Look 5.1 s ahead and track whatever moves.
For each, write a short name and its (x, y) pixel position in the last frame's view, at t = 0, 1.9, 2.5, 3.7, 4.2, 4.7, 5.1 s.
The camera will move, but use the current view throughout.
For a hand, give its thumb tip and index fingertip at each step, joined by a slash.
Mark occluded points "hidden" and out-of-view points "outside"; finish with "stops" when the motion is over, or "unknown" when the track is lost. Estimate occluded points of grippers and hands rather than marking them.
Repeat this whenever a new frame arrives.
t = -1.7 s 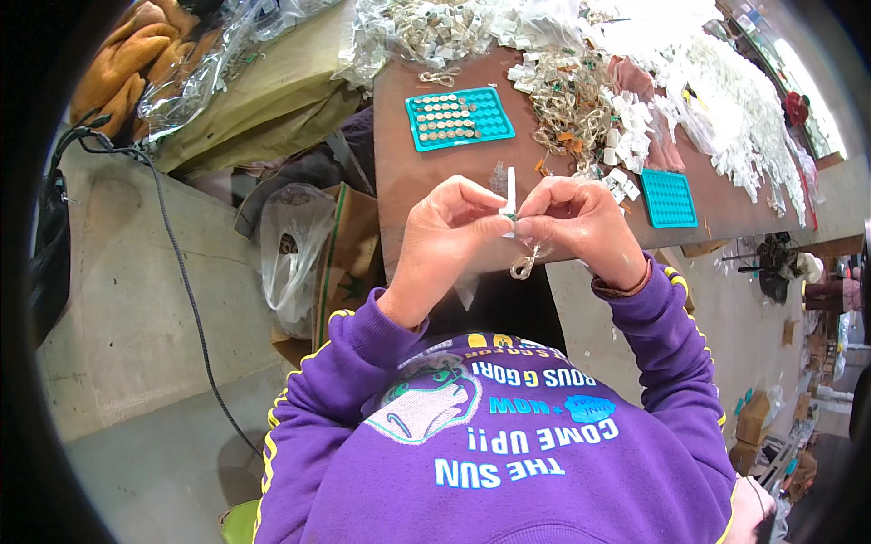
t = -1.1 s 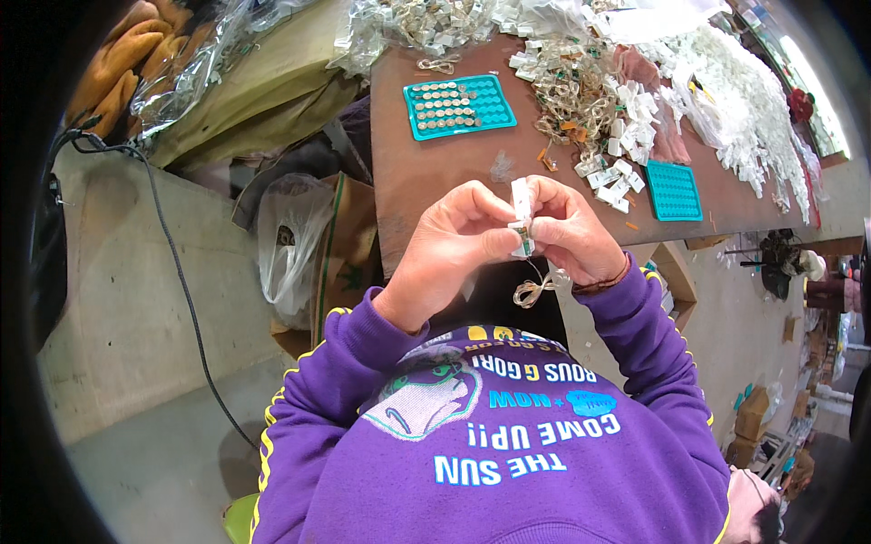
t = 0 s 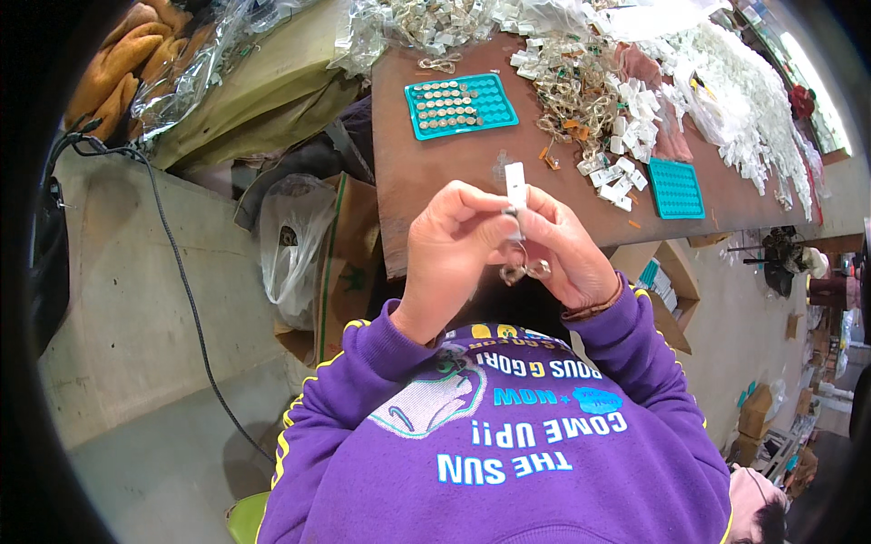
white plastic battery case: (517, 201) (473, 172) (487, 164) (454, 160) (466, 156) stops
coiled LED wire with circuit board: (524, 271) (484, 227) hidden (470, 212) (481, 206) (480, 211) (480, 213)
left hand: (511, 224)/(501, 212) (467, 183)/(460, 183) (467, 164)/(476, 163) (443, 168)/(444, 161) (457, 164)/(459, 159) stops
right hand: (520, 207)/(511, 214) (492, 204)/(497, 198) (496, 194)/(497, 185) (483, 94)/(482, 90) (491, 159)/(489, 150) (483, 176)/(483, 163) (483, 169)/(473, 150)

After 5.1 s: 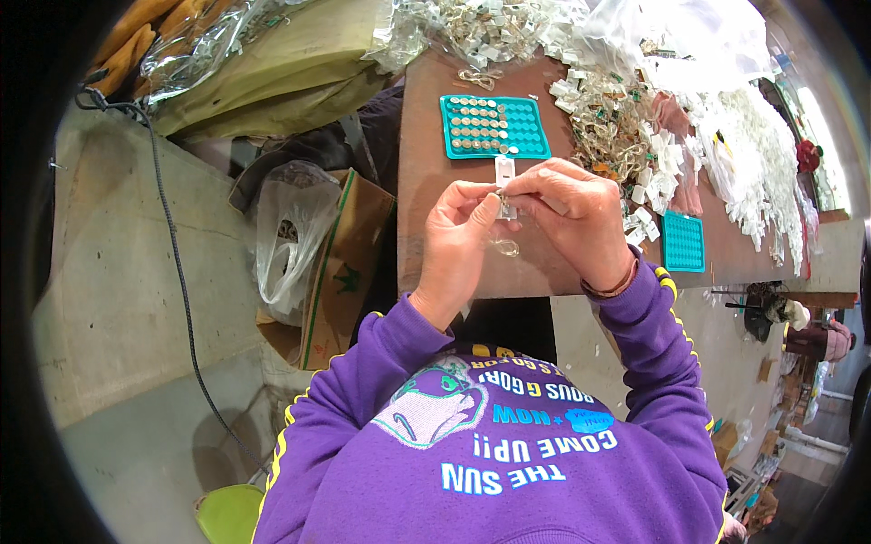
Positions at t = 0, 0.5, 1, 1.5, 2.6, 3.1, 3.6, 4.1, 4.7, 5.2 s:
white plastic battery case: (505, 189) (490, 183) (497, 184) (496, 185) (525, 226) (530, 228) (527, 227) (520, 214) (503, 203) (504, 204)
coiled LED wire with circuit board: (504, 248) (499, 235) (499, 240) (499, 242) (519, 267) (517, 274) (522, 265) (520, 251) (506, 241) (504, 244)
silver button battery: (513, 150) (516, 149) (507, 183) hidden hidden hidden hidden hidden hidden hidden
left hand: (489, 193)/(497, 189) (474, 190)/(484, 183) (485, 191)/(490, 184) (482, 190)/(486, 186) (511, 209)/(534, 204) (513, 221)/(526, 215) (500, 213)/(527, 203) (499, 211)/(509, 202) (487, 208)/(487, 196) (490, 208)/(487, 194)
right hand: (517, 205)/(513, 185) (525, 147)/(525, 138) (522, 183)/(521, 177) (513, 206)/(510, 189) (532, 243)/(533, 209) (545, 220)/(550, 197) (531, 243)/(533, 214) (549, 223)/(548, 197) (548, 225)/(551, 226) (558, 223)/(559, 217)

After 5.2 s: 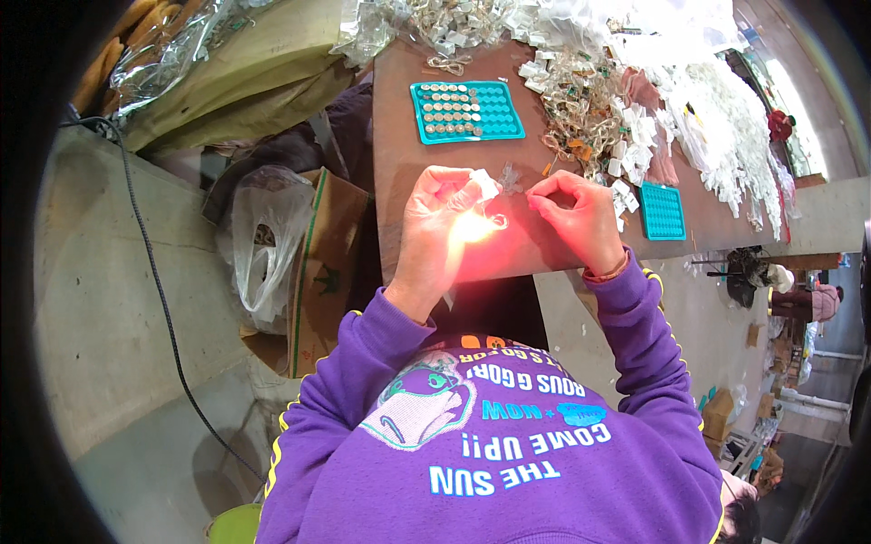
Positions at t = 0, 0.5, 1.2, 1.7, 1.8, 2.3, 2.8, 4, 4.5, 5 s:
white plastic battery case: (483, 185) (490, 193) (491, 196) (491, 197) (490, 197) (490, 199) (492, 201) hidden hidden hidden
white plastic battery case: hidden hidden hidden hidden hidden hidden hidden hidden (521, 62) (494, 193)
left hand: (470, 190)/(465, 176) (473, 188)/(480, 179) (474, 187)/(485, 178) (473, 187)/(483, 179) (473, 188)/(484, 180) (475, 189)/(485, 181) (477, 188)/(487, 183) (508, 42)/(530, 11) (509, 71)/(516, 60) (474, 205)/(482, 188)
right hand: (537, 201)/(538, 195) (523, 194)/(522, 183) (508, 191)/(508, 189) (507, 190)/(510, 187) (506, 191)/(512, 187) (501, 200)/(507, 193) (513, 198)/(518, 192) (557, 245)/(559, 241) (592, 259)/(593, 255) (578, 100)/(574, 94)

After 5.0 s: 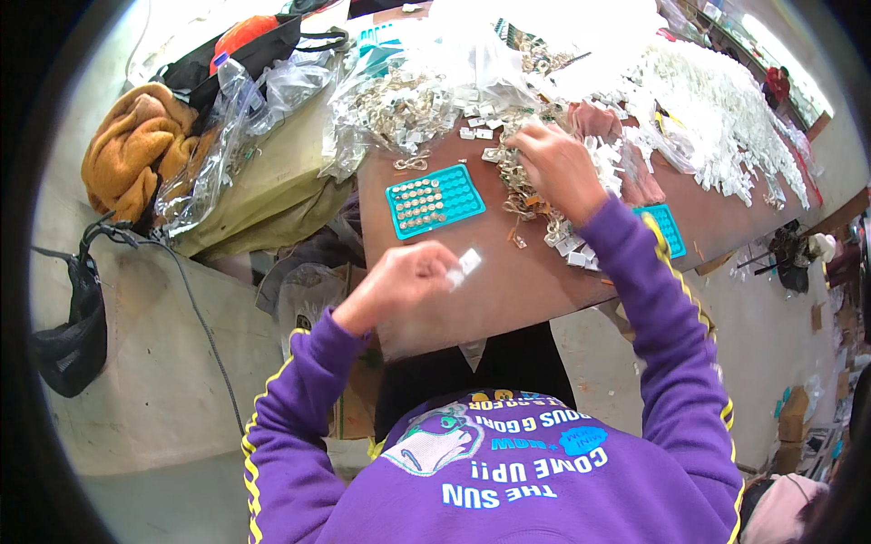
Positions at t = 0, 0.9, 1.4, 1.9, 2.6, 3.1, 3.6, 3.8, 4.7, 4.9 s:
white plastic battery case: (464, 267) (447, 261) (458, 296) (459, 303) (429, 290) (429, 288) (446, 291) stops
coiled LED wire with circuit board: hidden (572, 113) (539, 201) (531, 235) (502, 287) (498, 300) (506, 335) (493, 347) (525, 310) (522, 306)
left hand: (448, 281)/(454, 265) (439, 268)/(448, 240) (462, 288)/(462, 280) (466, 293)/(459, 291) (461, 272)/(469, 252) (463, 275)/(472, 265) (481, 289)/(492, 279) (480, 288)/(494, 284) (488, 294)/(485, 287) (486, 294)/(487, 284)
right hand: (525, 158)/(521, 154) (578, 109)/(575, 109) (542, 208)/(540, 200) (551, 238)/(544, 228) (521, 284)/(519, 283) (510, 303)/(511, 291) (507, 298)/(502, 286) (512, 307)/(501, 299) (504, 300)/(501, 289) (505, 299)/(501, 288)

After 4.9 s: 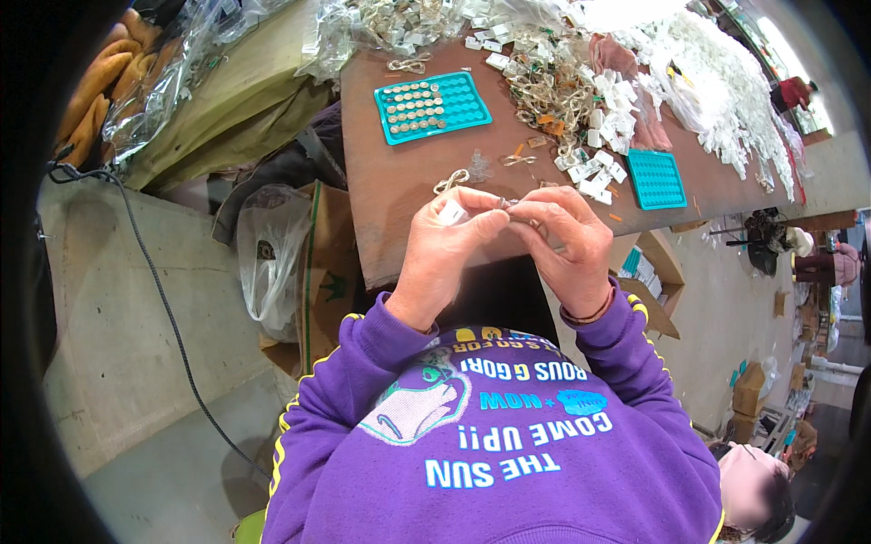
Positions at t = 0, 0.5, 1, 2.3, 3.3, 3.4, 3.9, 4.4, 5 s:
white plastic battery case: (450, 212) (455, 215) (449, 213) (482, 210) (473, 207) (474, 209) (476, 209) (477, 203) (471, 204)
coiled LED wire with circuit board: (539, 231) (499, 285) (563, 248) (519, 285) (523, 234) (521, 230) (521, 233) hidden hidden
left hand: (497, 213)/(497, 202) (493, 211)/(505, 211) (497, 210)/(499, 203) (486, 236)/(469, 218) (475, 214)/(464, 216) (477, 211)/(465, 216) (486, 214)/(466, 219) (483, 216)/(467, 217) (454, 211)/(462, 216)
right hand: (519, 221)/(520, 207) (525, 214)/(521, 203) (530, 223)/(532, 209) (500, 234)/(497, 238) (502, 244)/(508, 231) (506, 242)/(512, 225) (513, 230)/(515, 226) (500, 235)/(501, 240) (482, 242)/(475, 243)

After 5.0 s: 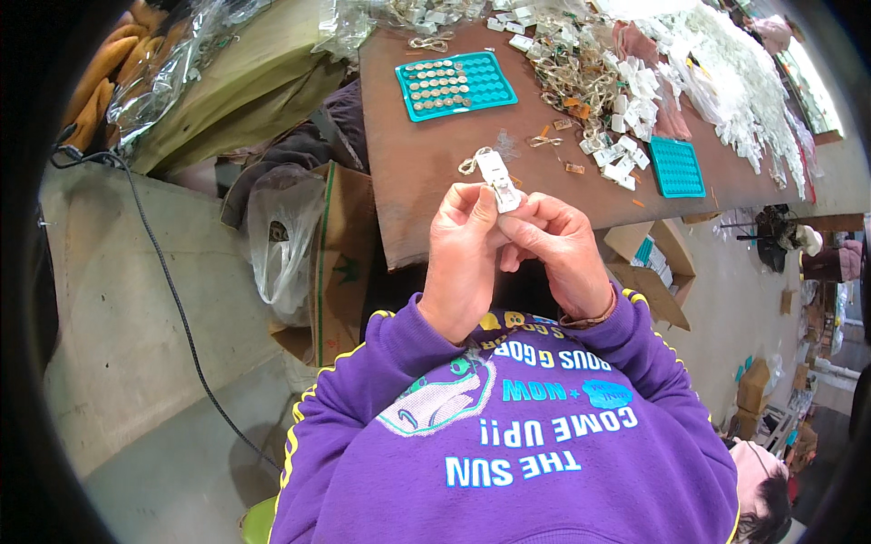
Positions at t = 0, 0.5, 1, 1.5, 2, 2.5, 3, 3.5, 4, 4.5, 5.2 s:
white plastic battery case: (499, 182) (442, 141) (447, 128) (451, 124) (460, 126) (461, 125) (453, 126) (457, 124) (463, 129) (442, 123) (510, 168)
coiled LED wire with circuit board: hidden (473, 210) (465, 200) (467, 194) (470, 196) (468, 201) (468, 197) (469, 196) (471, 203) (464, 195) (500, 252)
left hand: (482, 189)/(490, 195) (425, 150)/(432, 143) (431, 137)/(438, 130) (436, 134)/(446, 126) (451, 136)/(454, 128) (444, 136)/(452, 129) (435, 133)/(447, 127) (440, 132)/(449, 125) (449, 135)/(456, 128) (427, 133)/(437, 126) (481, 164)/(501, 157)
right hand: (511, 222)/(502, 223) (522, 107)/(518, 99) (474, 93)/(482, 87) (471, 64)/(467, 57) (479, 135)/(474, 128) (472, 139)/(465, 123) (469, 75)/(465, 66) (489, 94)/(482, 86) (473, 128)/(467, 121) (460, 159)/(439, 127) (512, 154)/(512, 137)

